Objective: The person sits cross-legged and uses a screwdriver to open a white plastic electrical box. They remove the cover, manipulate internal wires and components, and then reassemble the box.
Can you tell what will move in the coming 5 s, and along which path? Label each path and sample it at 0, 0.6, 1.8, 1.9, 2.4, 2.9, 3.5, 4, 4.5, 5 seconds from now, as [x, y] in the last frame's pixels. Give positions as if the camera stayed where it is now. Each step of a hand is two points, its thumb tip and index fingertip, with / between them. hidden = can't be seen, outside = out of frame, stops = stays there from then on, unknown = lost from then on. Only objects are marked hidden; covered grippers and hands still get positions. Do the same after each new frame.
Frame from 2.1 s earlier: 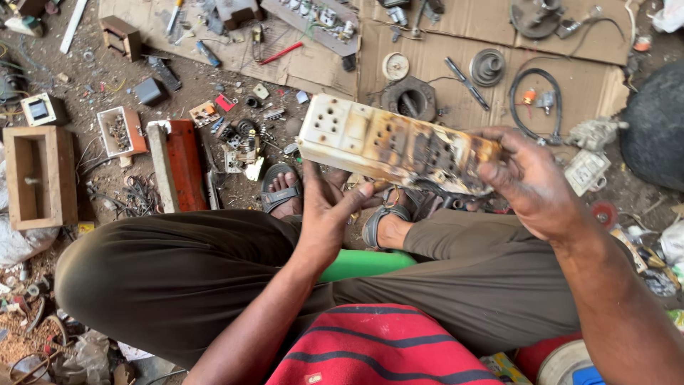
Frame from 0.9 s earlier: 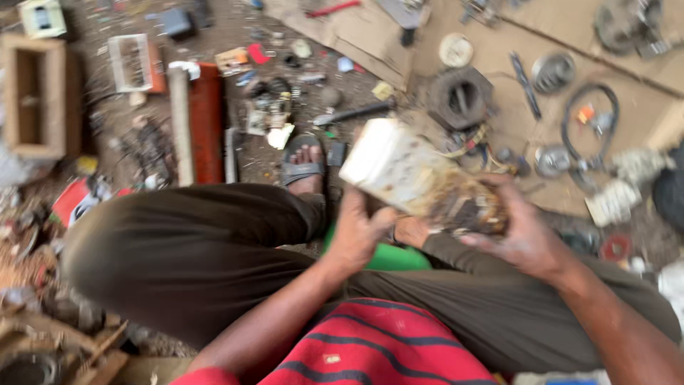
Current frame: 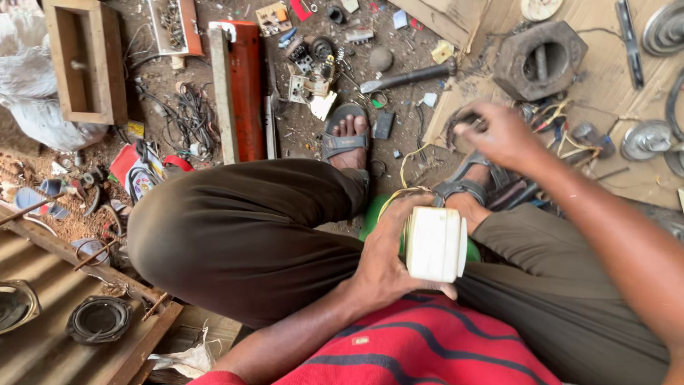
scorched white plastic socket box: [436, 245] [403, 236] [282, 162] [279, 167] [268, 193] [257, 216] [400, 239] [405, 239] [406, 234] [411, 211]
yellow-handled screwdriver: hidden hidden hidden hidden outside [460, 15] [548, 233] [512, 205] [505, 209] [467, 216]
left hand: [451, 290]/[423, 195] [439, 283]/[394, 188] [211, 180]/[214, 172] unknown
right hand: [454, 131]/[456, 119] outside outside outside outside outside [529, 245]/[511, 199] [511, 229]/[489, 186] [511, 232]/[497, 189] [480, 243]/[459, 203]

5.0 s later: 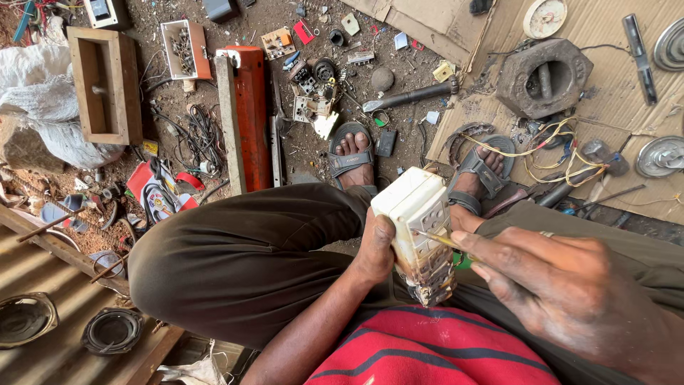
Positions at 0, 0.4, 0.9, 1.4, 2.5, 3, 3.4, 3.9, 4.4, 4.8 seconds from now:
scorched white plastic socket box: [417, 233] [416, 224] [419, 224] [415, 227] [409, 230] [412, 232] [410, 234] [412, 228] [409, 218] [408, 218]
yellow-handled screwdriver: [470, 249] [471, 255] [490, 250] [481, 244] [472, 234] [485, 235] [478, 235] [481, 236] [477, 244] [477, 244]
left hand: [383, 225]/[422, 194] [401, 238]/[419, 174] [431, 253]/[418, 186] [429, 243]/[414, 186] [426, 235]/[407, 180] [429, 239]/[410, 183] [428, 238]/[410, 184] [431, 244]/[409, 185] [435, 254]/[401, 191] [436, 256]/[399, 192]
right hand: [485, 276]/[462, 237] [484, 280]/[462, 243] [490, 272]/[469, 236] [478, 259]/[463, 224] [472, 244]/[465, 225] [475, 247]/[471, 226] [474, 251]/[471, 227] [474, 252]/[468, 228] [480, 262]/[473, 234] [479, 263]/[477, 233]

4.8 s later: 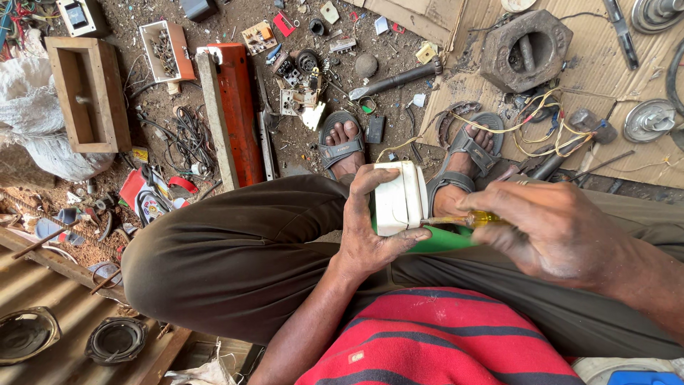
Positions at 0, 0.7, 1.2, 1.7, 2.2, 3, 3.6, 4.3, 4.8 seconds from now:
scorched white plastic socket box: [401, 199] [403, 198] [400, 197] [399, 197] [397, 202] [415, 248] [394, 225] [393, 235] [392, 234]
yellow-handled screwdriver: [470, 219] [477, 220] [472, 221] [471, 223] [466, 220] [454, 215] [446, 220] [463, 225] [456, 215]
left hand: [431, 235]/[390, 173] [432, 237]/[395, 173] [432, 238]/[391, 172] [434, 243]/[388, 169] [432, 246]/[383, 175] [353, 234]/[390, 183] [390, 246]/[392, 189] [414, 254]/[407, 201] [413, 250]/[405, 200]
right hand: [473, 238]/[469, 208] [477, 236]/[478, 209] [478, 242]/[467, 199] [479, 246]/[466, 207] [483, 232]/[467, 206] [483, 242]/[475, 214] [472, 249]/[461, 221] [455, 237]/[442, 224] [468, 227]/[441, 199]

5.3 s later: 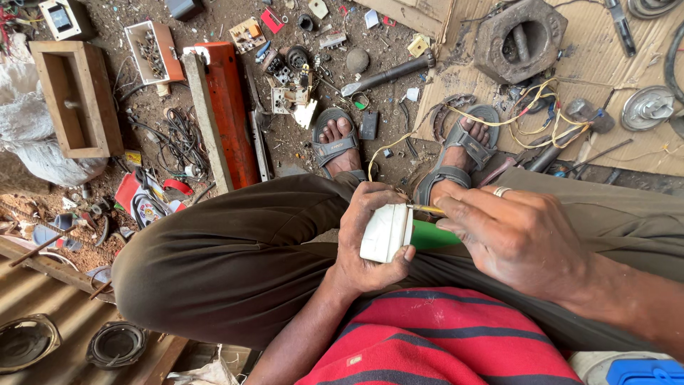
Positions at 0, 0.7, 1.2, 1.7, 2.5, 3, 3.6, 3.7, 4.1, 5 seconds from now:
yellow-handled screwdriver: [444, 212] [442, 207] [443, 205] [449, 205] [452, 203] [455, 202] [453, 202] [453, 202] [453, 204] [446, 198]
left hand: [411, 249]/[398, 199] [410, 246]/[399, 197] [413, 248]/[401, 199] [412, 247]/[398, 197] [420, 250]/[397, 191] [426, 270]/[394, 191] [384, 257]/[393, 187] [379, 255]/[393, 187] [372, 250]/[392, 185] [373, 249]/[393, 183]
right hand: [450, 230]/[443, 204] [458, 229]/[445, 200] [460, 224]/[443, 198] [457, 224]/[450, 199] [452, 219]/[446, 193] [452, 217]/[454, 195] [450, 221]/[449, 195] [449, 222]/[446, 194] [446, 222]/[448, 193] [448, 217]/[451, 192]

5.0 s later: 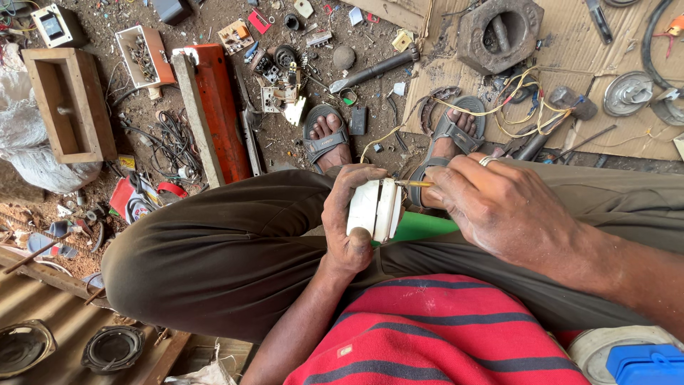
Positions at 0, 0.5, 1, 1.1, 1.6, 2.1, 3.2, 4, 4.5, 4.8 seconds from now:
scorched white plastic socket box: [375, 210] [375, 209] [381, 204] [382, 204] [378, 200] [349, 195] [292, 157] [291, 153] [308, 161] [311, 165]
yellow-handled screwdriver: [431, 185] [458, 200] [414, 240] [415, 238] [420, 220] [451, 212] [445, 217] [427, 227] [422, 219] [434, 211]
left hand: [359, 235]/[380, 174] [357, 232]/[376, 174] [349, 235]/[354, 164] [349, 236]/[354, 164] [345, 212]/[350, 158] [223, 193]/[279, 141] [264, 210]/[323, 139] [252, 199]/[317, 131] [273, 176]/[312, 127] [270, 174]/[321, 126]
right hand: [434, 204]/[436, 178] [422, 219]/[428, 170] [402, 257]/[387, 181] [402, 254]/[389, 181] [397, 234]/[389, 161] [435, 259]/[412, 184] [433, 243]/[416, 198] [444, 246]/[430, 221] [437, 236]/[426, 217] [443, 225]/[430, 203]

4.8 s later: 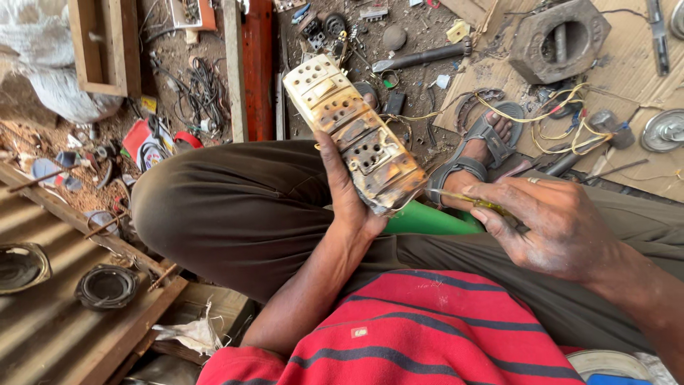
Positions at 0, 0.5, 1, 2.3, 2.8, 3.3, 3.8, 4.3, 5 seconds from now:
scorched white plastic socket box: [354, 135] [353, 133] [336, 149] [440, 140] [461, 146] [457, 148] [456, 152] [449, 155] [454, 150]
yellow-handled screwdriver: [476, 201] [459, 220] [449, 217] [504, 176] hidden hidden hidden hidden hidden
left hand: [315, 135]/[369, 98] [321, 143]/[370, 102] [312, 155]/[360, 112] [454, 207]/[429, 152] [441, 179]/[435, 149] [439, 173]/[424, 146] [431, 164]/[432, 148] [420, 156]/[439, 148] [427, 153]/[410, 134]
right hand: [481, 217]/[474, 192] [474, 240]/[454, 216] [447, 226]/[440, 201] [471, 200]/[486, 127] [452, 185]/[483, 105] [450, 168]/[504, 109] [446, 167]/[486, 100] [444, 183]/[452, 126] [446, 177]/[474, 134]

